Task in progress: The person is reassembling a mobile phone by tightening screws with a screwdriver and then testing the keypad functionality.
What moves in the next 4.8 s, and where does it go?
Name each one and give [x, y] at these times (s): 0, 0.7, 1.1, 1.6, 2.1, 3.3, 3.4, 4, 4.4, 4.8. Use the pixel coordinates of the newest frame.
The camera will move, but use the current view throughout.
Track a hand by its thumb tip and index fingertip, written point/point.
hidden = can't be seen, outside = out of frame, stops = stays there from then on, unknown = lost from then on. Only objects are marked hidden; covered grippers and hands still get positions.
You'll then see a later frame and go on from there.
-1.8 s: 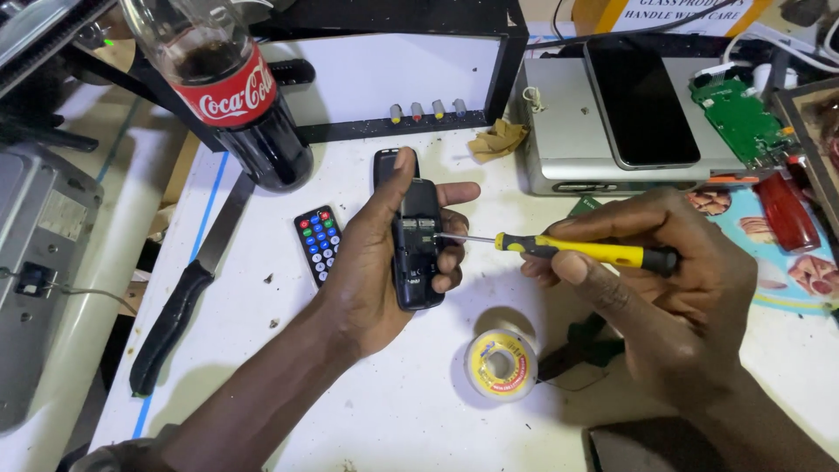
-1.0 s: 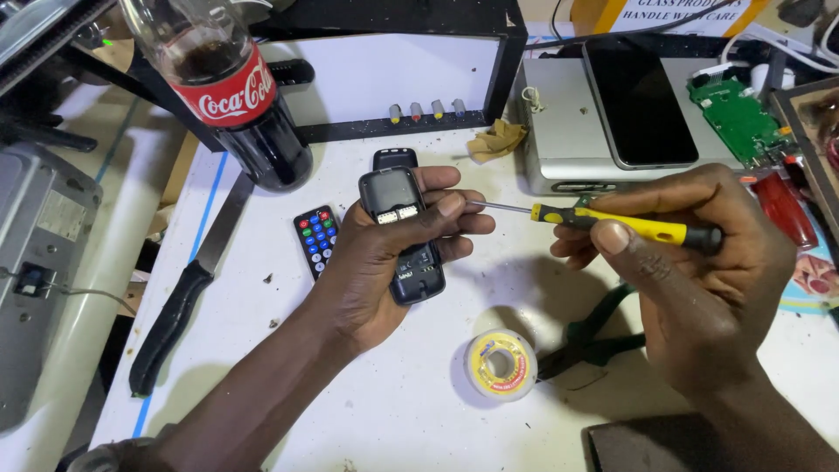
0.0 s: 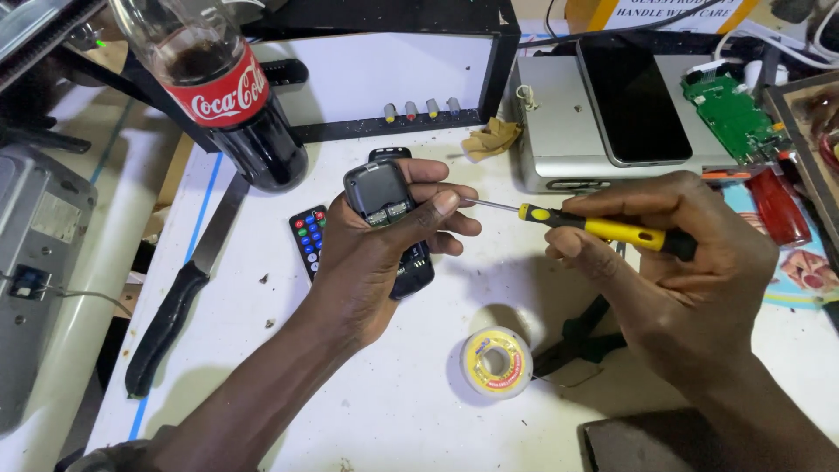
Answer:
black Nokia keypad phone: [389, 228] [419, 250] [422, 253] [420, 253] [422, 252] [413, 246] stops
yellow and black screwdriver: [581, 224] [536, 252] [519, 261] [521, 261] [519, 262] [507, 267] [508, 267] [508, 259] stops
left hand: [451, 201]/[445, 176] [371, 150]/[476, 186] [367, 148]/[480, 191] [365, 149]/[477, 191] [365, 149]/[477, 192] [344, 151]/[468, 183] [347, 149]/[472, 185] [342, 162]/[458, 173] [341, 164]/[451, 173] [338, 164]/[451, 172]
right hand: [558, 231]/[586, 203] [526, 261]/[543, 235] [510, 273]/[522, 246] [512, 272]/[524, 245] [509, 276]/[522, 247] [519, 277]/[513, 280] [527, 274]/[512, 283] [513, 259]/[515, 247] [512, 275]/[499, 247] [520, 273]/[494, 243]

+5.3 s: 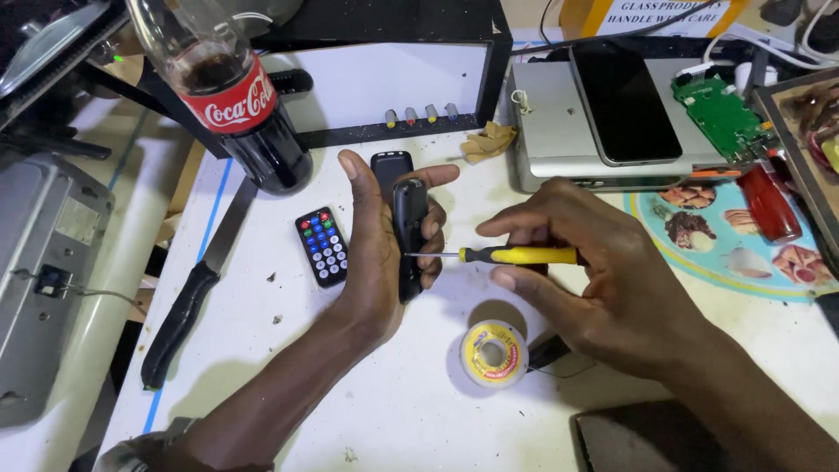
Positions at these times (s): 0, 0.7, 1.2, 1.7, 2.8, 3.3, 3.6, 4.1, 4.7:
black Nokia keypad phone: [409, 240] [410, 238] [396, 250] [394, 255] stops
yellow and black screwdriver: [503, 254] [500, 249] [484, 245] [485, 259] [488, 261] [489, 260] [492, 262] [495, 261] [488, 258]
left hand: [341, 160]/[457, 178] [395, 164]/[467, 173] [379, 154]/[413, 229] [369, 156]/[404, 234] [365, 165]/[407, 240] [370, 164]/[410, 243] [369, 165]/[410, 244] [372, 164]/[413, 244] [366, 158]/[417, 227]
right hand: [500, 273]/[483, 233] [509, 260]/[505, 238] [483, 259]/[481, 226] [478, 262]/[496, 250] [501, 271]/[473, 242] [507, 266]/[477, 242] [520, 268]/[479, 247] [505, 264]/[485, 245] [514, 265]/[484, 240]

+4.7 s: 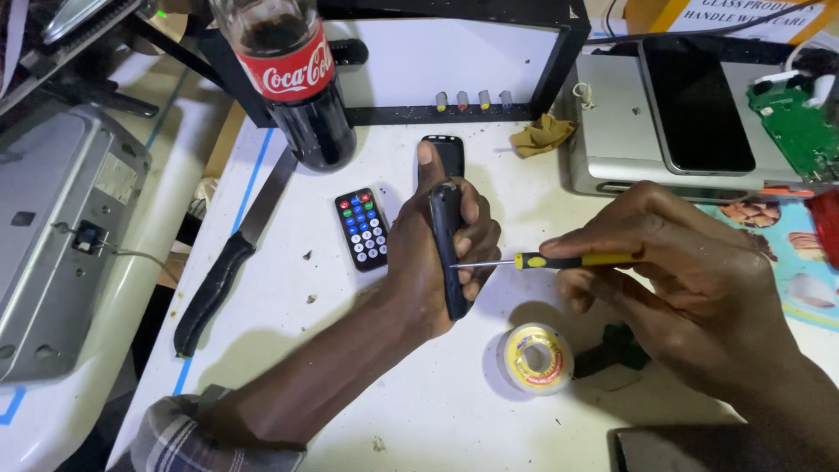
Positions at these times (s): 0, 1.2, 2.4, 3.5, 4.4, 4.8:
black Nokia keypad phone: [447, 250] [455, 255] [387, 153] [423, 156] [421, 153] [445, 192]
yellow and black screwdriver: [551, 261] [559, 262] [599, 218] [628, 189] [647, 181] [624, 202]
black phone back cover: [446, 160] [446, 160] [446, 160] [507, 180] [499, 130] [517, 157]
left hand: [423, 142]/[470, 219] [425, 148]/[473, 228] [429, 124]/[439, 92] [464, 198]/[450, 173] [397, 161]/[419, 125] [429, 179]/[452, 164]
right hand: [577, 270]/[549, 241] [576, 278]/[557, 240] [589, 230]/[590, 205] [633, 195]/[635, 177] [646, 184]/[650, 167] [623, 212]/[625, 188]

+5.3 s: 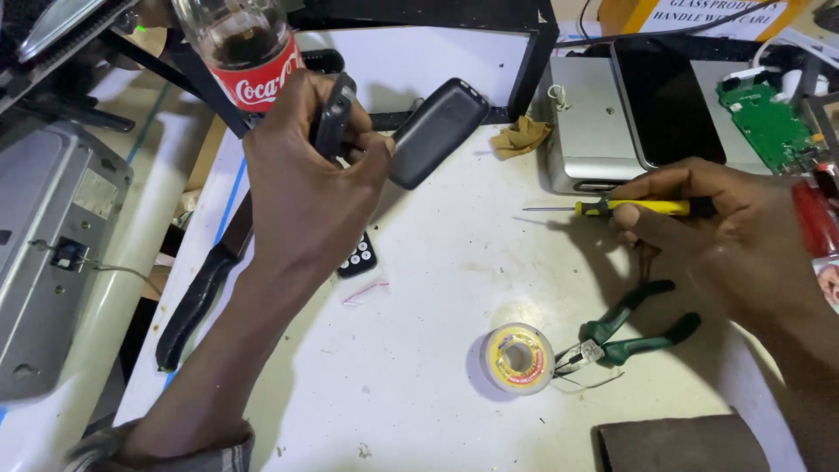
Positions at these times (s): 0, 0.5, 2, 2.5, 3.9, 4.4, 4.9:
black Nokia keypad phone: [333, 118] [393, 158] [383, 191] [403, 201] [502, 239] [520, 236] [534, 233]
yellow and black screwdriver: [613, 208] [616, 198] [710, 143] [742, 180] [600, 281] stops
black phone back cover: [438, 132] [462, 192] [471, 192] stops
solder spool with yellow label: [518, 358] [518, 358] [669, 221] [719, 245] [726, 249] stops
left hand: [372, 136]/[355, 133] [404, 180]/[398, 170] [448, 166]/[439, 147] [404, 129]/[439, 147] [516, 269]/[519, 194] [507, 198]/[537, 190] [548, 299]/[538, 205]
right hand: [619, 217]/[621, 197] [628, 215]/[633, 191] [709, 204]/[688, 163] [713, 230]/[714, 202] [720, 334]/[741, 355] unknown

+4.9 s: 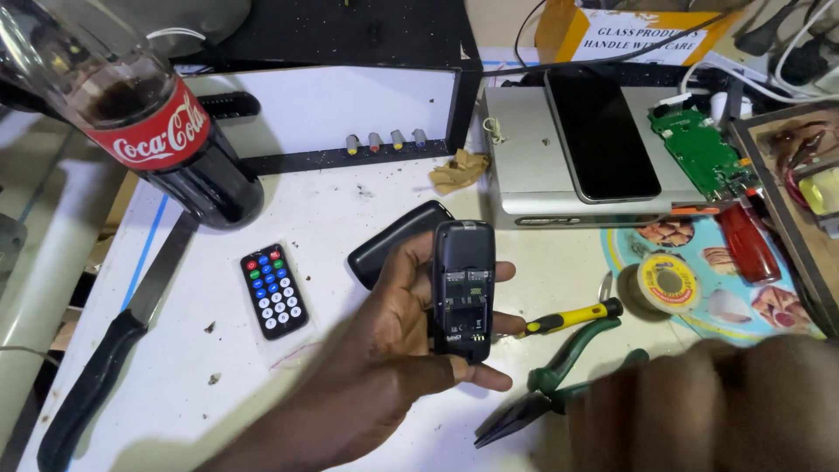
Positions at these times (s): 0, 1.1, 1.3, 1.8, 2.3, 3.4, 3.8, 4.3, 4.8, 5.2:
black Nokia keypad phone: [463, 292] [479, 309] [471, 286] [421, 268] [410, 244] [384, 244] stops
green and white phone battery: hidden [481, 317] [478, 296] hidden hidden hidden hidden hidden hidden hidden
left hand: [478, 371]/[468, 257] [488, 353]/[480, 248] [447, 280]/[480, 229] [436, 281]/[428, 239] [423, 274]/[421, 242] [390, 273]/[384, 249] stops

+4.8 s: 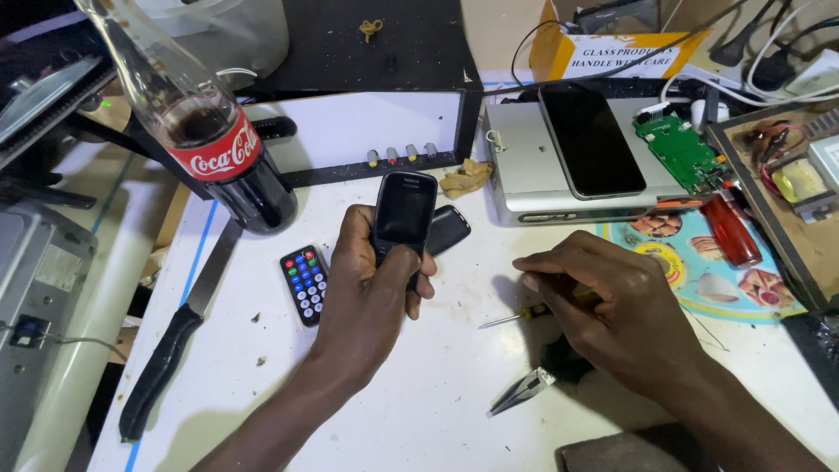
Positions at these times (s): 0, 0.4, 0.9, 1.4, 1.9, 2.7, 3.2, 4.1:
black Nokia keypad phone: [402, 232] [403, 233] [405, 234] [408, 234] [441, 252] [484, 232] [491, 244] [481, 234]
left hand: [408, 256]/[400, 239] [409, 256]/[404, 239] [409, 258]/[404, 241] [412, 262]/[406, 245] [474, 264]/[453, 250] [451, 200]/[516, 271] [473, 208]/[514, 280] [502, 260]/[485, 223]
right hand: [529, 282]/[518, 267] [529, 281]/[518, 268] [529, 281]/[517, 267] [532, 280]/[517, 266] [515, 287]/[505, 260] [482, 278]/[503, 221] [487, 286]/[504, 228] [518, 252]/[502, 235]

